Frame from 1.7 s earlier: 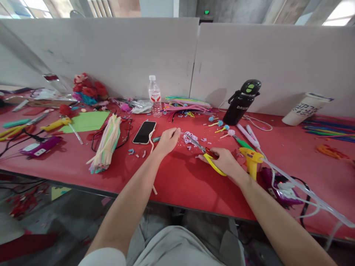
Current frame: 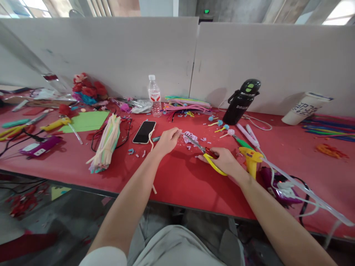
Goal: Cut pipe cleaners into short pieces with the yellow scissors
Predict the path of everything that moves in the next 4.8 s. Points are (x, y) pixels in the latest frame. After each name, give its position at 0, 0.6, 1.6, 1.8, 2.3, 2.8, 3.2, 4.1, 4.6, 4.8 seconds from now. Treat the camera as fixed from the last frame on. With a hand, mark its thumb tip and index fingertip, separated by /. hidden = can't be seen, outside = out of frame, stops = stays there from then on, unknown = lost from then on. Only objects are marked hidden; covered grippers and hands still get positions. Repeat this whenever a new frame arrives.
left hand: (182, 131)/(179, 139) (182, 131)/(179, 139) (181, 132)/(181, 138) (181, 131)/(182, 137) (181, 131)/(181, 137) (183, 130)/(183, 138) (183, 130)/(185, 138) (185, 137)/(187, 139) stops

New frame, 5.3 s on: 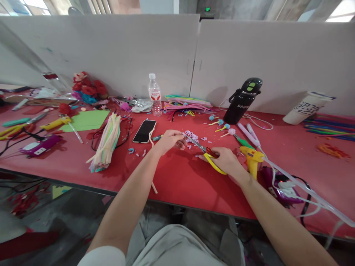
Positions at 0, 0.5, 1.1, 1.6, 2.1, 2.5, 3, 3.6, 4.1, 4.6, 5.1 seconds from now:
short pink pipe cleaner: hidden hidden hidden hidden hidden (189, 140) (186, 137) (183, 130) stops
left hand: (186, 137)/(187, 140) (184, 136)/(187, 138) (173, 132)/(173, 132) (168, 137)/(168, 140) (172, 138)/(172, 141) (188, 147)/(191, 144) (184, 140)/(186, 141) (183, 131)/(182, 132) (181, 128)/(181, 133) stops

